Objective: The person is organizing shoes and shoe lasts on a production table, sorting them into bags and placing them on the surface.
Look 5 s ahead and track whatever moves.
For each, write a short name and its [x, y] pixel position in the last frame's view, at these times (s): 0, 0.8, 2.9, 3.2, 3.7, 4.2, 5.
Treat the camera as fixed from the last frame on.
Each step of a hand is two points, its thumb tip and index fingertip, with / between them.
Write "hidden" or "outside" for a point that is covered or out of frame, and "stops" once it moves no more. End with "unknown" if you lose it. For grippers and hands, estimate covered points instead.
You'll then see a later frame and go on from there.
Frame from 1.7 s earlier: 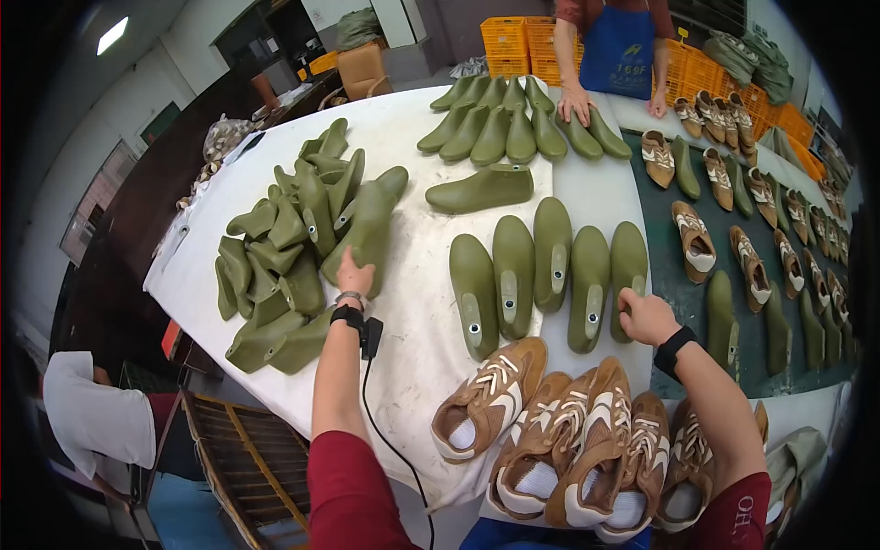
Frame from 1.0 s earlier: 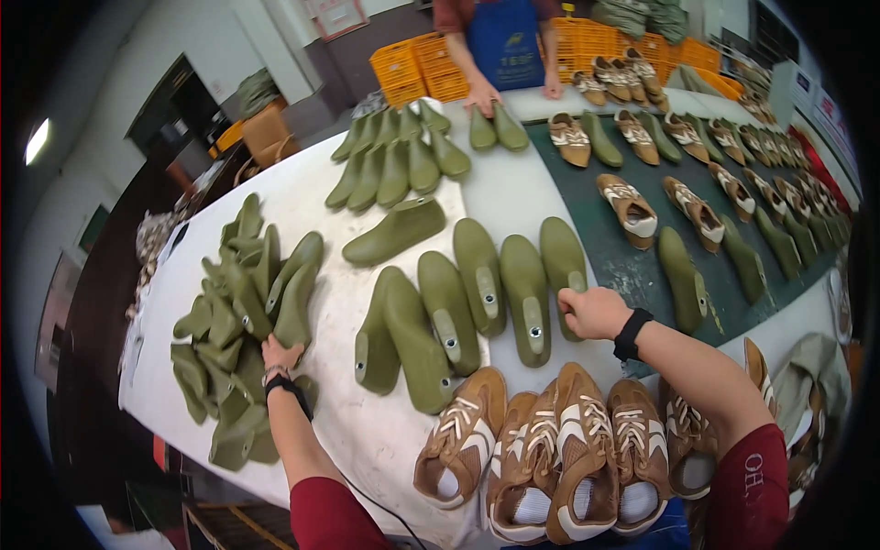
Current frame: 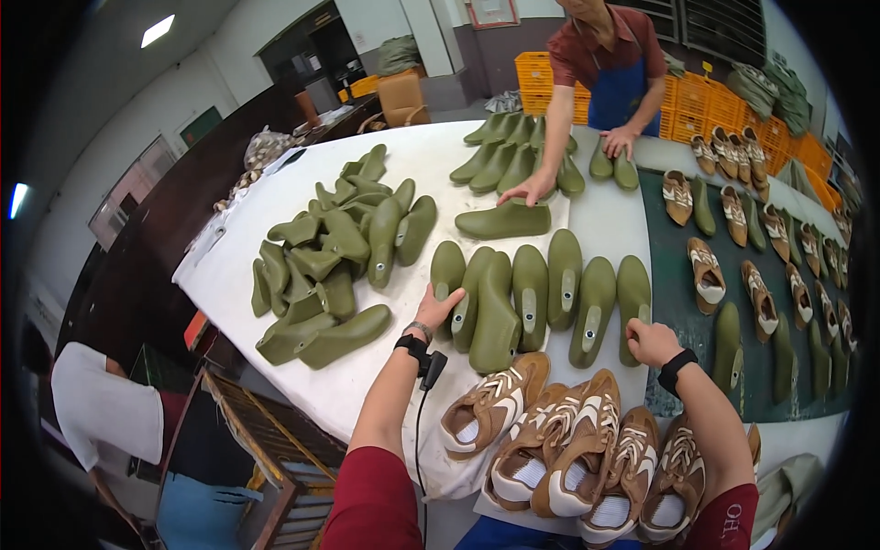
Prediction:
green shoe last: [634, 302] [629, 302] [674, 339] [670, 336] [674, 336] [679, 343] [678, 334]
green shoe last: [445, 282] [492, 285] stops
green shoe last: [345, 335] [375, 355] [403, 359] stops
green shoe last: [417, 230] [417, 230] [417, 230] [425, 224] [465, 240] [476, 249] [453, 268]
green shoe last: [382, 242] [382, 242] [382, 242] [382, 242] [382, 242] [441, 224] [467, 205]
left hand: [451, 294]/[438, 286] [378, 373]/[371, 361] [484, 275]/[470, 266] [417, 245]/[403, 232] [437, 265]/[430, 265] [406, 244]/[404, 239] [442, 297]/[432, 293]
right hand: [629, 341]/[629, 335] [627, 338]/[628, 332] [673, 360]/[678, 327] [673, 366]/[681, 326] [676, 367]/[685, 325] [678, 369]/[687, 327] [675, 363]/[676, 346]

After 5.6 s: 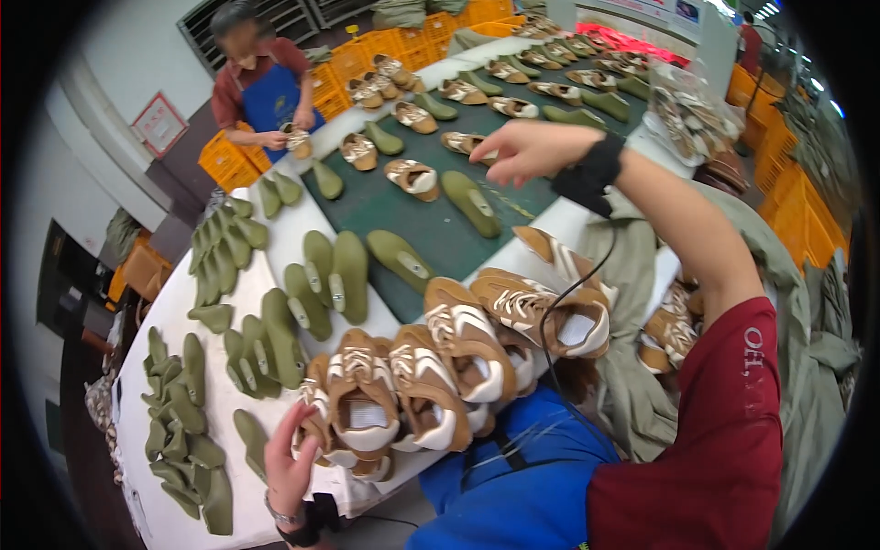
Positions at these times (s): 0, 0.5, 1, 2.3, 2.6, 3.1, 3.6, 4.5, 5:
green shoe last: [349, 275] [349, 275] [349, 275] [349, 275] [349, 275] [349, 275] [349, 275] [358, 299] [355, 292]
brown and white sneaker: [543, 312] [577, 325] [525, 332] [434, 269] [415, 235] [399, 259] [380, 240] [351, 235] [365, 230]
left hand: [318, 438]/[303, 401] [551, 421]/[566, 382] [549, 387]/[518, 328] [358, 439]/[351, 401] [285, 395]/[279, 363] [316, 284]/[323, 272] [344, 303]/[366, 266] [363, 334]/[369, 314] [350, 319]/[361, 304]
right hand: [493, 176]/[478, 160] [615, 364]/[607, 315] [584, 384]/[555, 331] [460, 297]/[450, 270] [421, 244]/[422, 221] [404, 265]/[406, 247] [391, 262]/[392, 250] [381, 244]/[365, 229] [457, 202]/[437, 199]

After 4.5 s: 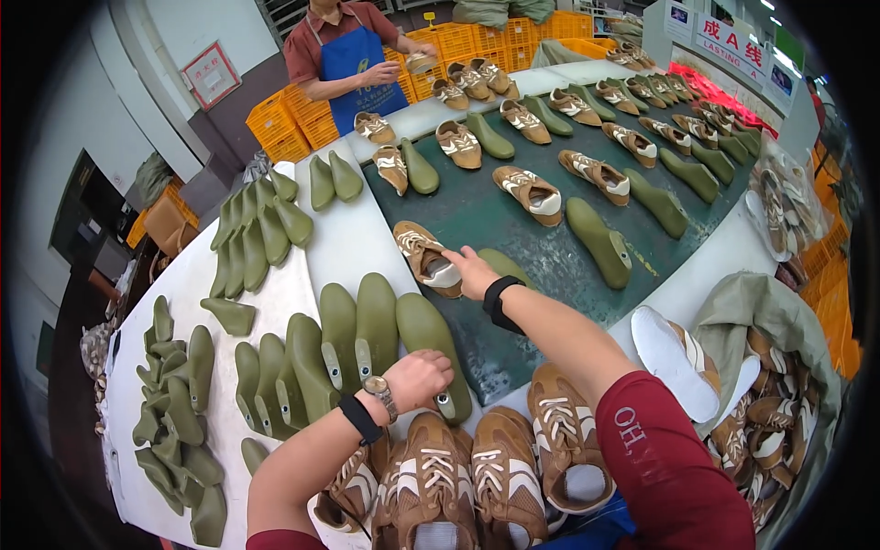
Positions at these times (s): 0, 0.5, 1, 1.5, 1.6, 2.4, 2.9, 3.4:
brown and white sneaker: [428, 257] [448, 256] stops
brown and white sneaker: hidden hidden [765, 527] [765, 527] [765, 525] hidden [801, 451] [785, 425]
left hand: [431, 399]/[445, 377] [414, 373]/[432, 355] [402, 361]/[423, 346] outside outside outside/[650, 548] outside/[670, 538] outside/[659, 540]
right hand: [466, 278]/[448, 254] [678, 320]/[650, 303] [773, 468]/[770, 459] [748, 481]/[747, 475] [756, 484]/[755, 479] unknown

